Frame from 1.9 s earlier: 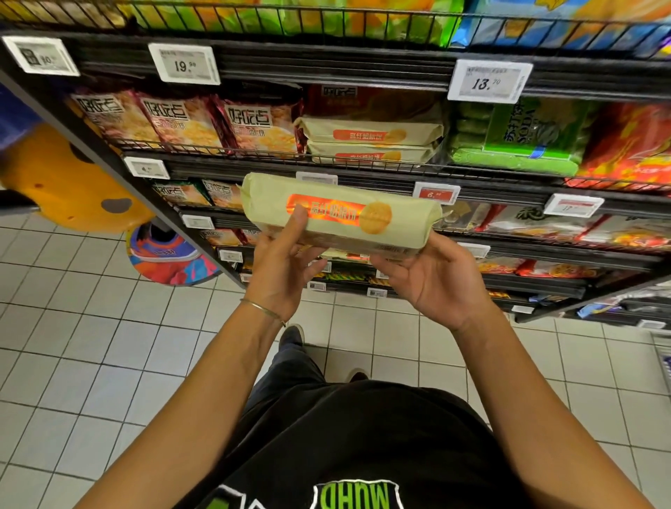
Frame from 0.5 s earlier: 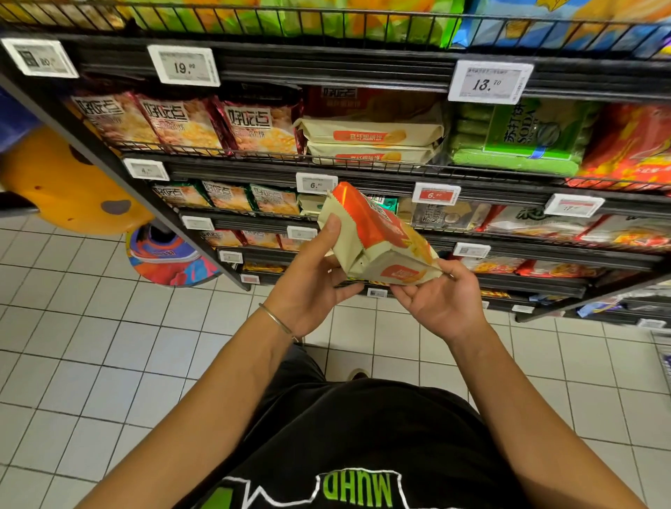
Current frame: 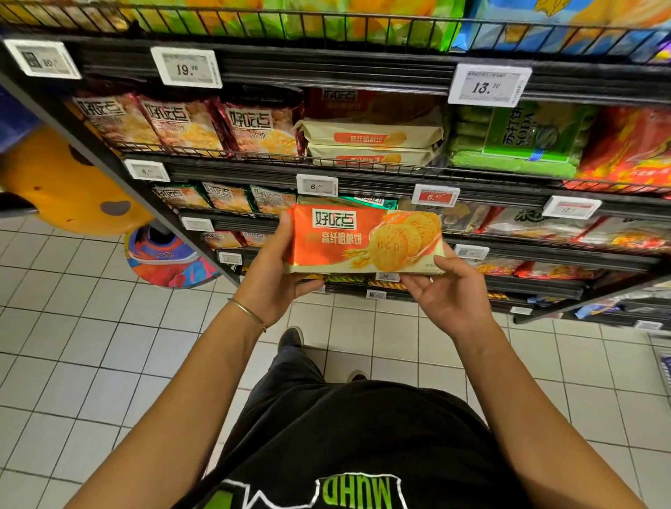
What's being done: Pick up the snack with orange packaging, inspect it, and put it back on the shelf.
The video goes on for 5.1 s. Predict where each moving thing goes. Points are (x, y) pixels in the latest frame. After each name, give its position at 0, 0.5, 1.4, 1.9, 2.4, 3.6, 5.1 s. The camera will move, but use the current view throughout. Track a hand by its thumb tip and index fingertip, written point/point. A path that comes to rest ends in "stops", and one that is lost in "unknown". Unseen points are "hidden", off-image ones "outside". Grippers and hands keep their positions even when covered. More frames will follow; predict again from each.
orange and cream biscuit pack: (365, 240) (368, 246) (367, 247) (361, 236) (357, 199) (352, 190) (348, 197)
left hand: (289, 216)/(318, 226) (299, 238)/(308, 244) (283, 245)/(332, 265) (289, 230)/(299, 219) (330, 176)/(326, 170) (313, 163)/(334, 174) (286, 197)/(324, 229)
right hand: (429, 261)/(426, 235) (433, 235)/(418, 215) (436, 222)/(408, 226) (430, 225)/(412, 218) (389, 239)/(361, 249) (398, 220)/(388, 218) (406, 150)/(382, 164)

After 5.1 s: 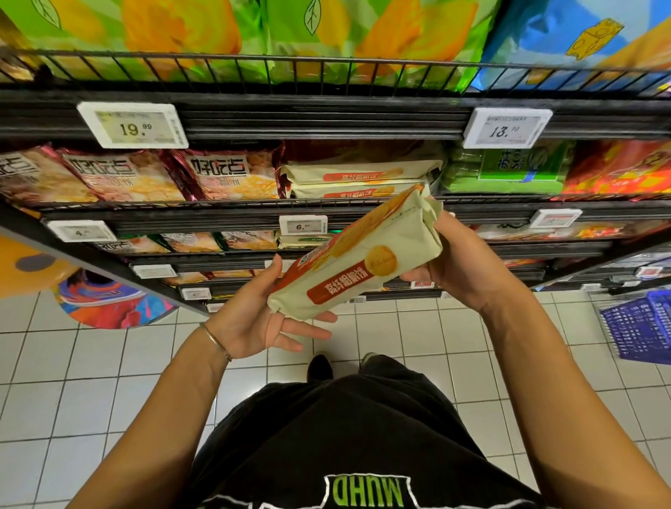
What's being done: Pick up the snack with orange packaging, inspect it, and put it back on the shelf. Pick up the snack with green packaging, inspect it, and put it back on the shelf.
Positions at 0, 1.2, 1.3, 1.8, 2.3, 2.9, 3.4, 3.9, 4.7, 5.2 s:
orange and cream biscuit pack: (359, 255) (372, 168) (365, 165) (357, 160) (364, 155) stops
green soda biscuit pack: (507, 168) (507, 168) (507, 168) (507, 168) (507, 168) (507, 168) (521, 167) (530, 163) (509, 171) (517, 212)
left hand: (281, 258)/(330, 288) (327, 176)/(292, 160) (321, 162)/(293, 168) (319, 147)/(282, 165) (305, 150)/(276, 162) (486, 204)/(471, 183) (494, 171)/(473, 159) (475, 185)/(440, 189) (442, 189)/(425, 179) (445, 250)/(459, 245)
right hand: (420, 201)/(390, 213) (449, 155)/(443, 159) (443, 149)/(436, 168) (436, 146)/(436, 162) (442, 150)/(440, 157) (567, 172)/(568, 173) (569, 169)/(568, 166) (564, 184)/(564, 175) (577, 192)/(546, 200) (576, 199)/(541, 204)

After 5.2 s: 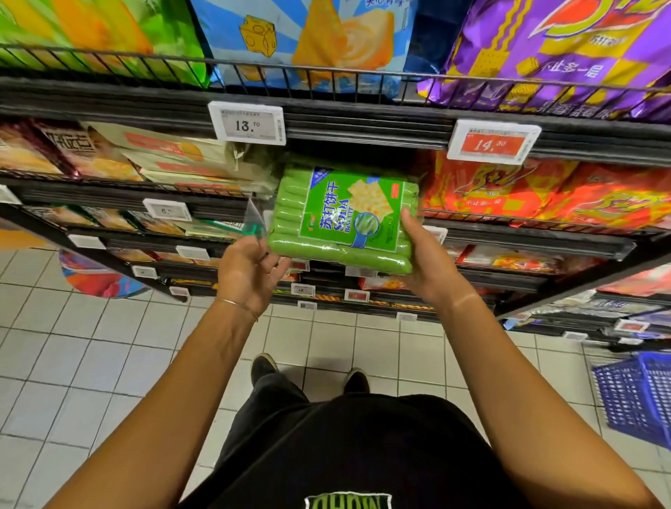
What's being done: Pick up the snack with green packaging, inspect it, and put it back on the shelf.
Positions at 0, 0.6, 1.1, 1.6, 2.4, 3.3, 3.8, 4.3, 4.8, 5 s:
green soda biscuit pack: (344, 217) (335, 268) (319, 284) (291, 294) (248, 318) (232, 339) (234, 338) (236, 346) (258, 331) (222, 325)
left hand: (265, 246)/(265, 241) (279, 256)/(295, 252) (201, 257)/(260, 255) (185, 258)/(236, 265) (163, 288)/(198, 283) (162, 347)/(201, 308) (176, 339)/(195, 299) (180, 324)/(197, 294) (114, 277)/(192, 289) (145, 296)/(206, 289)
right hand: (400, 210)/(379, 214) (394, 251)/(377, 248) (396, 243)/(361, 258) (369, 252)/(341, 265) (314, 294)/(292, 301) (301, 324)/(290, 311) (299, 342)/(302, 311) (288, 341)/(294, 309) (311, 317)/(296, 314) (270, 322)/(266, 315)

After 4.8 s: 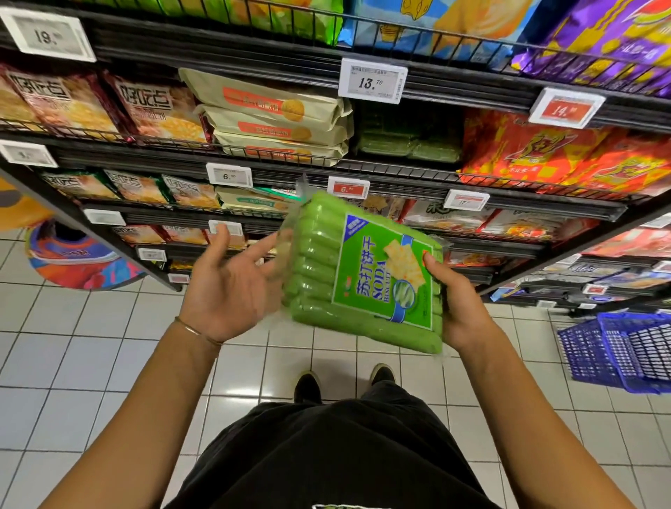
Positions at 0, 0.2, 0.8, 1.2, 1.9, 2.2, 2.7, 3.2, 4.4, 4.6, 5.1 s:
green soda biscuit pack: (367, 273) (351, 262) (333, 257) (332, 282) (342, 271) (342, 270) (326, 259) (337, 242) (351, 233) stops
left hand: (237, 223)/(294, 240) (289, 233)/(322, 234) (292, 263)/(301, 242) (303, 249)/(303, 239) (322, 290)/(317, 251) (324, 286)/(319, 243) (312, 260)/(302, 229) (298, 218)/(334, 228) (295, 235)/(311, 222) (295, 240)/(318, 227) (281, 230)/(307, 219)
right hand: (417, 257)/(394, 259) (394, 257)/(367, 261) (387, 261)/(358, 263) (392, 259)/(365, 271) (375, 258)/(363, 254) (373, 268)/(364, 257) (387, 258)/(386, 243) (368, 257)/(331, 278) (437, 225)/(406, 218) (417, 236)/(412, 217) (423, 232)/(404, 218)

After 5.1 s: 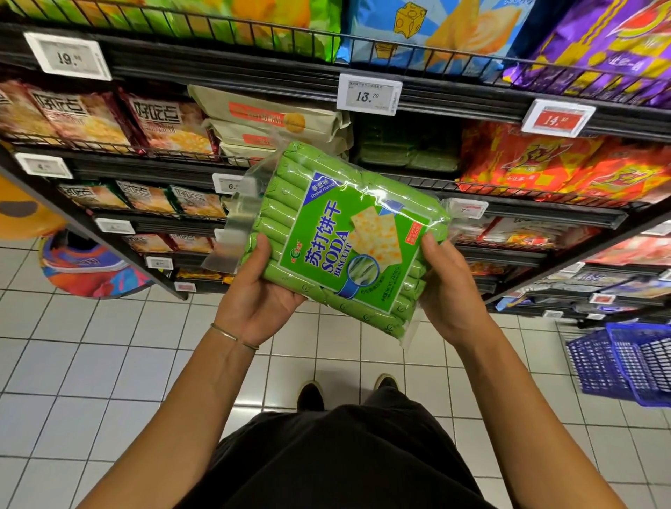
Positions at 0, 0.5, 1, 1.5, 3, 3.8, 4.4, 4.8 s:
green soda biscuit pack: (347, 238) (368, 253) (357, 279) (352, 278) (336, 271) (338, 262) (350, 255) (337, 247)
left hand: (280, 234)/(306, 225) (279, 243)/(306, 237) (265, 219)/(301, 228) (246, 224)/(298, 230) (278, 264)/(283, 233) (281, 262)/(272, 224) (310, 295)/(304, 260) (291, 268)/(297, 261)
right hand: (418, 237)/(400, 224) (446, 219)/(408, 225) (446, 222)/(413, 225) (439, 230)/(403, 240) (389, 255)/(381, 239) (397, 261)/(392, 224) (409, 234)/(393, 232) (384, 271)/(376, 257)

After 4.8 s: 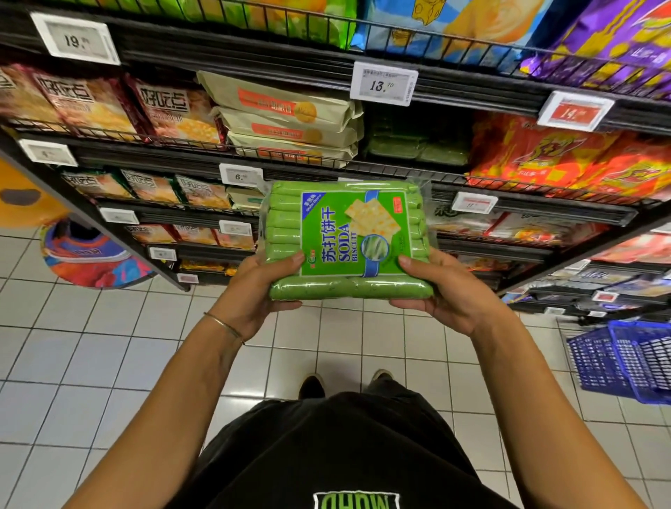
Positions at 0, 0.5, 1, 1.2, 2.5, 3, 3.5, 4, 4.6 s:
green soda biscuit pack: (348, 239) (351, 237) (335, 243) (340, 246) (369, 244) (380, 251) (387, 254) (361, 254) (359, 254)
left hand: (302, 260)/(307, 252) (258, 212)/(309, 227) (271, 194)/(288, 193) (263, 193)/(292, 199) (339, 227)/(351, 218) (326, 250)/(327, 230) (320, 273)/(320, 236) (284, 234)/(308, 231) (282, 230)/(305, 234)
right hand: (396, 264)/(386, 250) (414, 270)/(389, 268) (399, 261)/(356, 269) (385, 274)/(348, 287) (413, 269)/(401, 268) (425, 269)/(423, 255) (421, 280)/(442, 234) (443, 232)/(415, 231) (438, 234)/(410, 236)

